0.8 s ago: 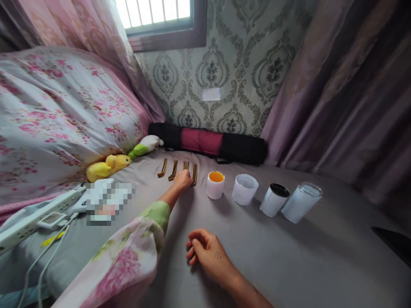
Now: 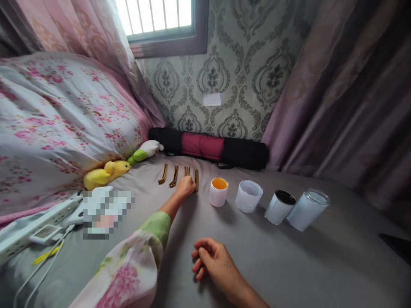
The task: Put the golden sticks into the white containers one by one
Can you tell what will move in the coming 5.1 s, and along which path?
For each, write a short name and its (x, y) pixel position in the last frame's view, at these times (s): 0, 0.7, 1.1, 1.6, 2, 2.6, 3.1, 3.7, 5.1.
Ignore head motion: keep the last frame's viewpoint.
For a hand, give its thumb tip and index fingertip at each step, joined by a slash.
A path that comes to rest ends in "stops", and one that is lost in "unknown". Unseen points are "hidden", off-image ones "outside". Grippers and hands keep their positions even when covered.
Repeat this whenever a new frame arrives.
golden stick with bent tip: hidden hidden hidden (193, 192) (195, 197) (196, 201) (209, 203) (224, 214) (227, 230)
left hand: (194, 184)/(193, 185) (196, 180)/(198, 184) (197, 187)/(198, 188) (194, 201)/(196, 201) (196, 212)/(199, 208) (200, 218)/(201, 214) (206, 224)/(205, 223) (209, 231)/(209, 232) (208, 231)/(207, 234)
right hand: (197, 244)/(195, 248) (206, 238)/(203, 237) (205, 239)/(202, 239) (206, 244)/(200, 245) (210, 243)/(205, 244) (214, 238)/(211, 239) (220, 234)/(217, 234) (239, 225)/(236, 222) (255, 221)/(252, 222)

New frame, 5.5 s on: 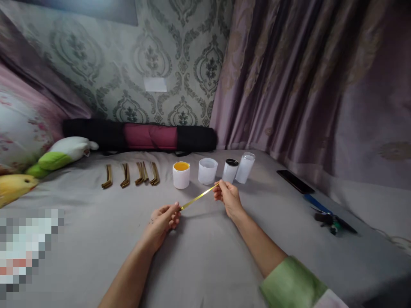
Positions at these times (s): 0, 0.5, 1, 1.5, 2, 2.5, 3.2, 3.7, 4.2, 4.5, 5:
golden stick with bent tip: (199, 196) (219, 194) (255, 166) (269, 148) (271, 145) (268, 142) (259, 149) (254, 152) (254, 154) stops
left hand: (180, 204)/(180, 209) (171, 206)/(174, 203) (164, 206)/(168, 201) stops
right hand: (220, 180)/(216, 185) (240, 172)/(237, 177) (275, 149)/(272, 153) (292, 132)/(287, 136) (293, 128)/(289, 132) (286, 124)/(282, 130) (269, 131)/(267, 137) (259, 138)/(258, 142) (254, 142)/(255, 146) (252, 145)/(253, 148) (251, 149)/(251, 152)

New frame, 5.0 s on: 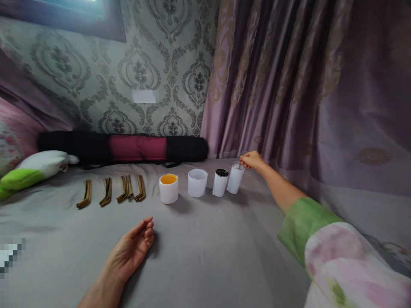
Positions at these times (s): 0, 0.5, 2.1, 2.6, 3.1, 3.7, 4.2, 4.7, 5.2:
left hand: (147, 225)/(150, 219) (147, 225)/(150, 220) (146, 223)/(149, 219) (145, 222)/(148, 219) (145, 221)/(147, 219) (145, 221)/(147, 219) (145, 221)/(148, 219) (148, 220)/(150, 219) (141, 210)/(141, 209)
right hand: (239, 158)/(240, 161) (239, 159)/(240, 161) (248, 153)/(246, 156) (251, 156)/(249, 159) unknown

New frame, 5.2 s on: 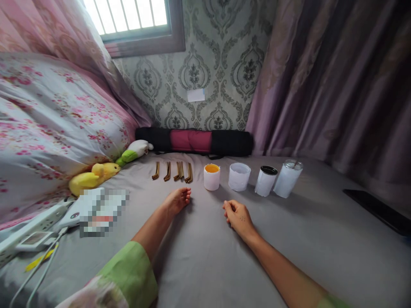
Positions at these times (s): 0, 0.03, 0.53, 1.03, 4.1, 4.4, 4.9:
left hand: (189, 190)/(190, 189) (189, 190)/(189, 189) (188, 181)/(187, 181) (188, 180)/(188, 180) unknown

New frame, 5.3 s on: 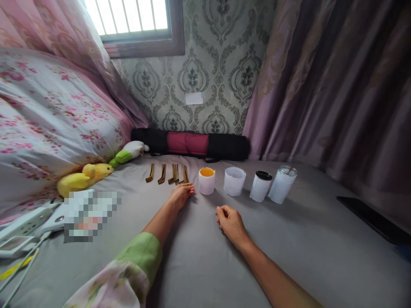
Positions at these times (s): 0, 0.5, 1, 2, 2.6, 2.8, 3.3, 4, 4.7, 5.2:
golden stick with bent tip: hidden (187, 178) (189, 179) (194, 172) (205, 172) (211, 172) (224, 179) (236, 194) (235, 203) (234, 203)
left hand: (192, 188)/(192, 184) (193, 189)/(194, 187) (195, 191)/(195, 188) (200, 195)/(201, 190) (203, 199)/(207, 194) (205, 201)/(209, 196) (206, 203)/(211, 198) (209, 209)/(214, 202) (209, 209)/(216, 204) (207, 205)/(211, 201)
right hand: (218, 207)/(215, 215) (217, 207)/(215, 216) (218, 207)/(215, 215) (219, 206)/(217, 213) (221, 205)/(218, 209) (221, 205)/(218, 209) (221, 205)/(218, 206) (218, 206)/(220, 201) stops

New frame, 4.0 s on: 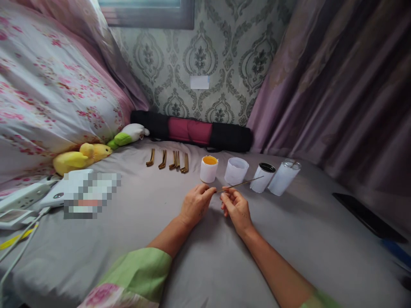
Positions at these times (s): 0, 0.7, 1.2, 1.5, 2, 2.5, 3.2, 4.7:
golden stick with bent tip: (240, 183) (239, 191) (238, 191) (239, 192) (241, 192) (241, 191) (239, 191) (234, 194)
left hand: (213, 195)/(218, 190) (213, 196)/(219, 192) (210, 192)/(214, 189) (211, 190)/(213, 189) (214, 188)/(216, 192) (216, 192)/(219, 194) (219, 197)/(220, 197) (216, 199)/(217, 198)
right hand: (223, 194)/(223, 189) (227, 191)/(223, 191) (228, 190)/(225, 191) (228, 190)/(226, 191) (229, 190)/(226, 190) (228, 191)/(226, 191) (229, 192)/(227, 193) (256, 185)/(251, 188)

